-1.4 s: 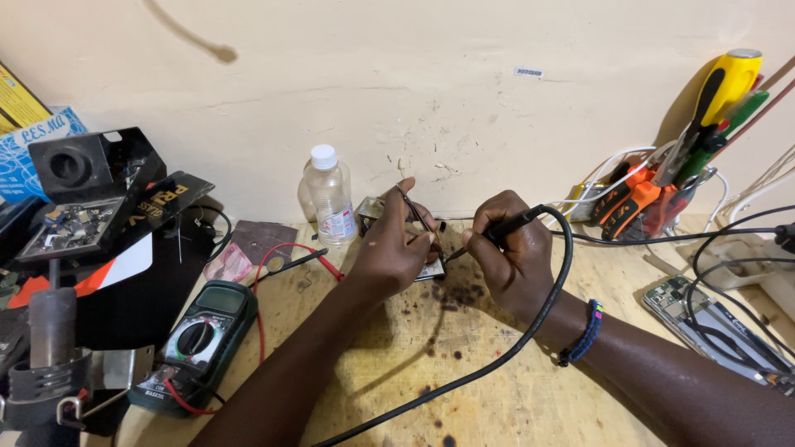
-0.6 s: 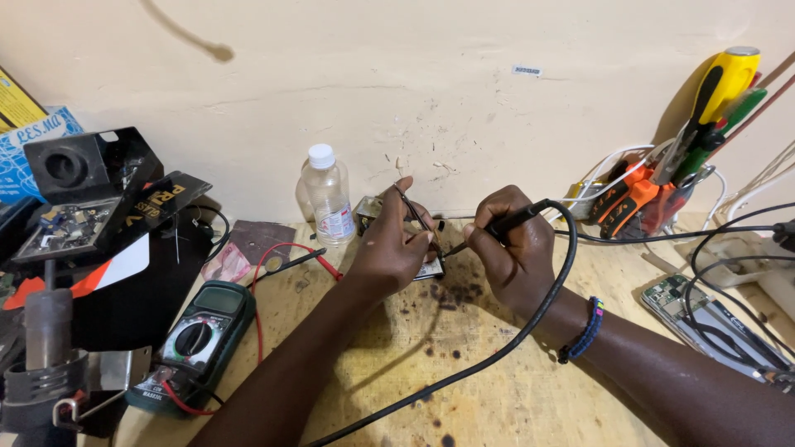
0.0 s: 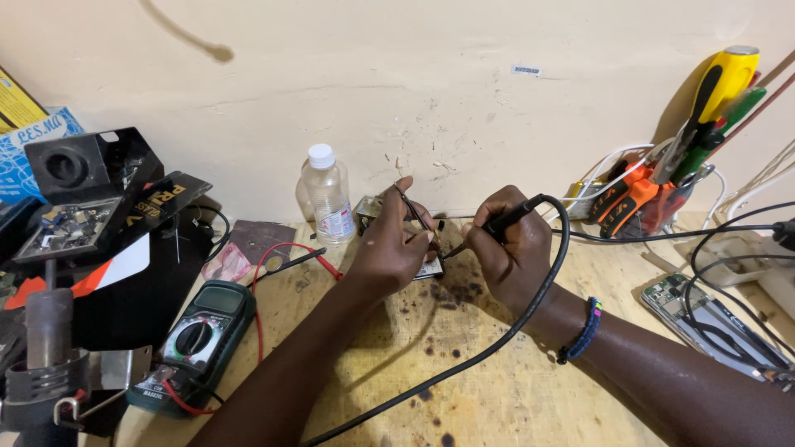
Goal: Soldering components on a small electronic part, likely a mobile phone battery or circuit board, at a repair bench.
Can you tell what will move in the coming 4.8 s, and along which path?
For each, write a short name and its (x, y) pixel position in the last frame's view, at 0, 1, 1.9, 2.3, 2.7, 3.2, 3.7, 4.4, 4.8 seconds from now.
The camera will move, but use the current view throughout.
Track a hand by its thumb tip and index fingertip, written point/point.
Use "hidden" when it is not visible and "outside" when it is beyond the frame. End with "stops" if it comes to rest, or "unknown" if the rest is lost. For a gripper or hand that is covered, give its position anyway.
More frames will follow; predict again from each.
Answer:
black soldering iron: (501, 222) (499, 227) (503, 224) (504, 223) (499, 227) (496, 228) (496, 227) (534, 162) (202, 85)
left hand: (425, 235)/(407, 179) (425, 235)/(407, 178) (424, 234)/(406, 179) (426, 235)/(409, 180) (427, 234)/(410, 179) (426, 234)/(408, 179) (420, 234)/(402, 179) (427, 225)/(417, 179) (397, 220)/(387, 183)
right hand: (465, 216)/(475, 228) (467, 220)/(477, 230) (467, 211)/(480, 225) (469, 211)/(481, 224) (465, 218)/(476, 231) (461, 221)/(474, 234) (463, 218)/(474, 232) (495, 142)/(507, 155) (164, 95)/(194, 104)

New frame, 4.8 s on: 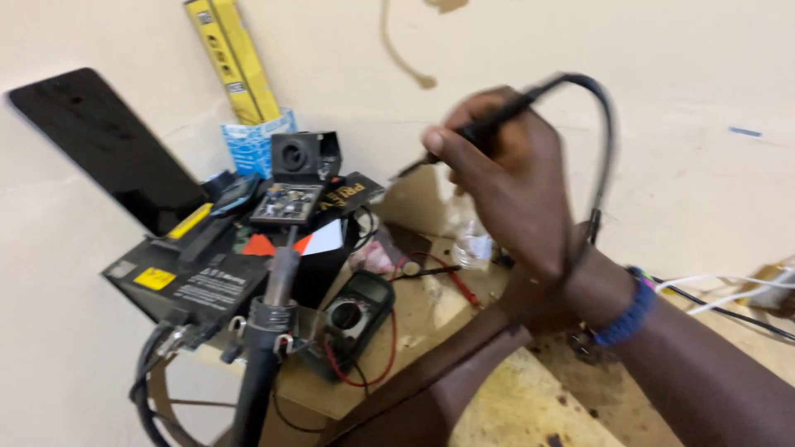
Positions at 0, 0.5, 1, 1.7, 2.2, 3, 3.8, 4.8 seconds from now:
black soldering iron: (478, 128) (283, 109) (295, 151) (273, 170) (273, 170) (273, 170) hidden hidden
metal tweezers: hidden (591, 233) (598, 243) (579, 299) (575, 359) (595, 358) stops
left hand: (549, 263)/(543, 224) (491, 242)/(486, 222) (494, 247)/(486, 239) (582, 311)/(566, 305) (610, 343)/(585, 341) (620, 326)/(593, 324) (628, 279)/(631, 271) outside
right hand: (430, 129)/(442, 137) (259, 117)/(275, 117) (304, 156)/(293, 139) (619, 225)/(614, 219) (601, 241)/(595, 233) (617, 227)/(609, 221) (619, 230)/(613, 224) (622, 231)/(611, 238)

